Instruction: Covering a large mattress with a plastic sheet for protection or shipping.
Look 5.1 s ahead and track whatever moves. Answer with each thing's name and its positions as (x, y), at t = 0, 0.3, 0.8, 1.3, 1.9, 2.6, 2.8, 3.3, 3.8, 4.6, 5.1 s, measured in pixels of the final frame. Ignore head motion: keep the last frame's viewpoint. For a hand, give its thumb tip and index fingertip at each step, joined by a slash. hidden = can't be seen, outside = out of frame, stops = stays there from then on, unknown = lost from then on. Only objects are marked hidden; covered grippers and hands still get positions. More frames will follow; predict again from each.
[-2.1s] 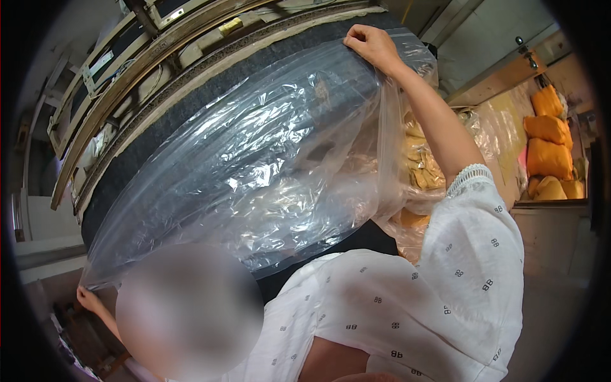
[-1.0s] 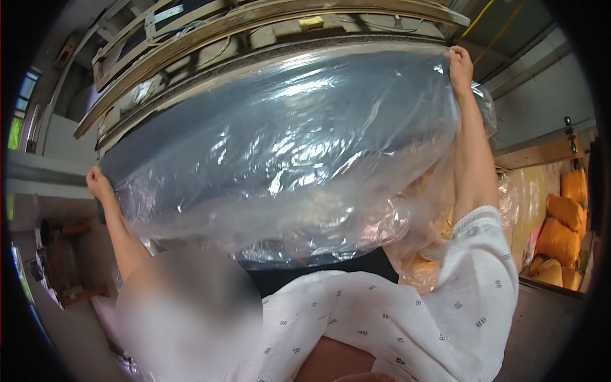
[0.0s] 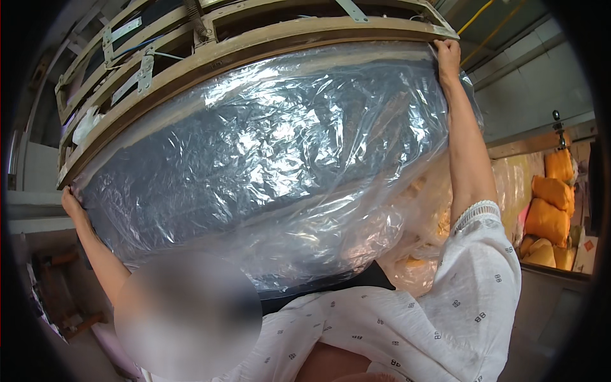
large clear plastic sheet: (277, 162) (276, 166) (217, 214) (213, 201) (214, 202) (200, 217) (207, 212) (225, 193) (218, 186) (204, 226) (279, 188)
left hand: (64, 187)/(70, 185) (50, 197)/(56, 195) (63, 214)/(65, 212) (61, 205)/(62, 201) (66, 200)/(61, 192) (62, 201)/(62, 198) (61, 198)/(61, 196) (72, 168)/(72, 167) (68, 174)/(72, 174) (55, 223)/(59, 220) (91, 171)/(86, 158)
right hand: (435, 39)/(441, 44) (440, 37)/(437, 41) (448, 68)/(448, 71) (445, 62)/(447, 64) (447, 63)/(447, 64) (377, 70)/(372, 52) (372, 68)/(372, 64) (381, 36)/(382, 40) (390, 33)/(402, 41) (451, 110)/(452, 97) (452, 107)/(452, 93)

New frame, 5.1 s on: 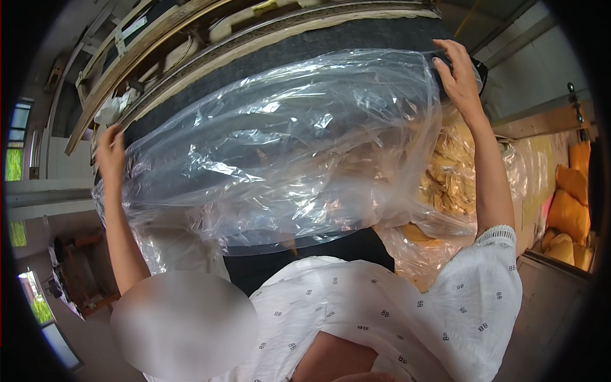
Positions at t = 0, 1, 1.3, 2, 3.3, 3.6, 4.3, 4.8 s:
large clear plastic sheet: (282, 153) (272, 161) (262, 165) (297, 155) (163, 209) (185, 201) (280, 152) (269, 161)
small yellow block: (264, 7) (269, 9) (273, 10) outside (92, 152) (94, 142) outside (288, 4)
left hand: (118, 138)/(114, 129) (112, 184)/(112, 184) (113, 184)/(113, 185) (112, 186)/(111, 186) (116, 182)/(114, 184) (116, 181)/(114, 183) (113, 186)/(111, 186) (112, 186)/(111, 187)
right hand: (439, 60)/(438, 46) (278, 9)/(289, 8) (278, 13)/(285, 6) (388, 2)/outside (99, 147)/(97, 144) (103, 143)/(99, 140) (418, 6)/outside (304, 5)/(312, 3)

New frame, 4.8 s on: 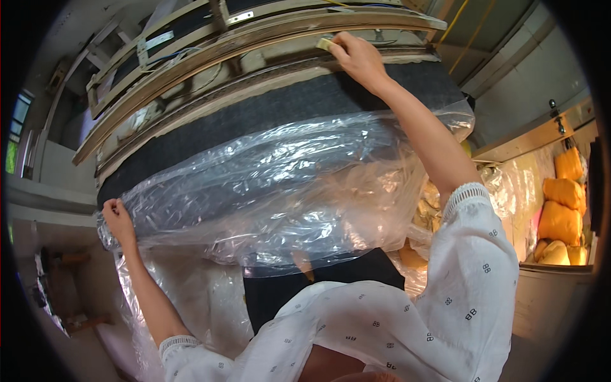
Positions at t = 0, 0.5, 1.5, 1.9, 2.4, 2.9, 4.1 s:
large clear plastic sheet: (282, 191) (291, 186) (362, 194) (341, 239) (275, 267) (293, 209) (260, 224)
small yellow block: (326, 44) (299, 44) stops
left hand: (118, 201)/(115, 203) (116, 201)/(113, 201) (368, 131)/(366, 129) (70, 339)/(65, 331) (92, 234)/(91, 232) (111, 214)/(112, 219) (112, 177)/(114, 176)
right hand: (335, 46)/(339, 44) (385, 75)/(379, 64) (426, 143)/(429, 142) (406, 171)/(405, 164) (509, 196)/(507, 195) (465, 93)/(463, 84) (188, 261)/(190, 235)

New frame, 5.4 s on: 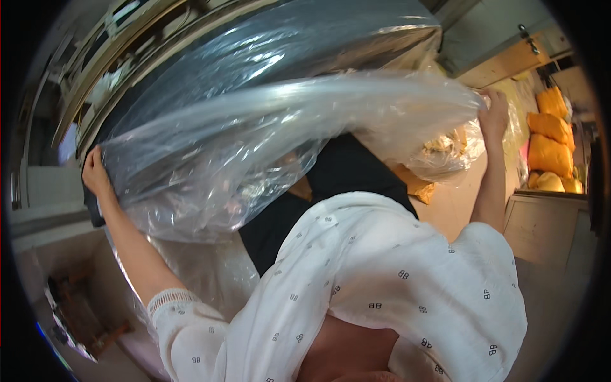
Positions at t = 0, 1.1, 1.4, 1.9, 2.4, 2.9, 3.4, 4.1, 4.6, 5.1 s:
large clear plastic sheet: (267, 124) (309, 106) (303, 114) (296, 122) (316, 106) (293, 125) (314, 98) (300, 95) (306, 106) (265, 103)
left hand: (96, 149)/(95, 148) (88, 178)/(88, 180) (88, 177)/(87, 179) (87, 177)/(87, 180) (90, 171)/(89, 174) (90, 174)/(89, 176) (87, 185)/(87, 185) (78, 231)/(78, 228) (102, 275)/(102, 270) (76, 189)/(77, 188)
right hand: (489, 103)/(487, 95) (439, 59)/(443, 47) (410, 44)/(415, 39) (412, 57)/(409, 58) outside (435, 84)/(430, 75) (436, 10)/(432, 11) (390, 0)/outside outside outside

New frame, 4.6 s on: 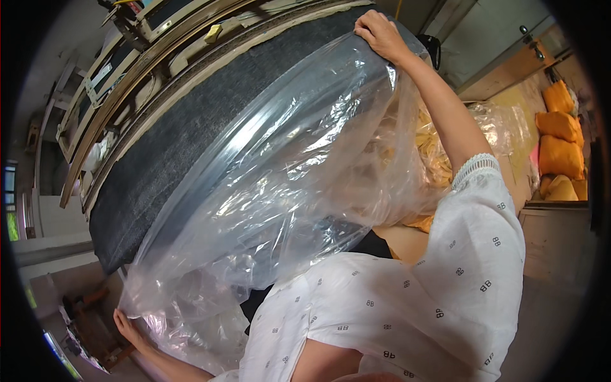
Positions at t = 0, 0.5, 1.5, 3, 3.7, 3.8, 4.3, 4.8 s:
large clear plastic sheet: (277, 177) (243, 167) (240, 150) (281, 206) (302, 206) (315, 165) (287, 152) (229, 196)
left hand: (115, 310)/(115, 305) (87, 232)/(88, 230) (80, 216)/(85, 213) (90, 312)/(88, 306) (97, 231)/(100, 235) (96, 235)/(100, 239) (100, 260)/(104, 261) (101, 211)/(102, 211)
right hand: (360, 29)/(361, 23) (354, 2)/(356, 2) outside (347, 120)/(339, 118) (508, 87)/(507, 86) (502, 31)/(499, 30) (370, 27)/(366, 13) outside

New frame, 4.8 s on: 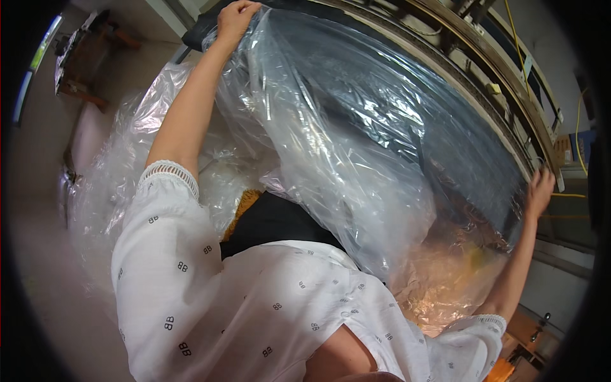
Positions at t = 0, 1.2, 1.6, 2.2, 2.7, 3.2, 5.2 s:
large clear plastic sheet: (368, 158) (382, 153) (399, 171) (385, 171) (367, 142) (375, 169) (408, 157)
left hand: (254, 6)/(252, 7) (253, 3)/(250, 2) (230, 13)/(226, 14) (231, 9)/(225, 10) (229, 14)/(225, 14) (230, 10)/(225, 11) (144, 47)/(148, 41)
right hand: (535, 168)/(538, 167) (524, 295)/(538, 294) (451, 254)/(453, 245) (443, 243)/(433, 248) (497, 241)/(492, 234) (439, 261)/(418, 264) (525, 165)/(525, 164)

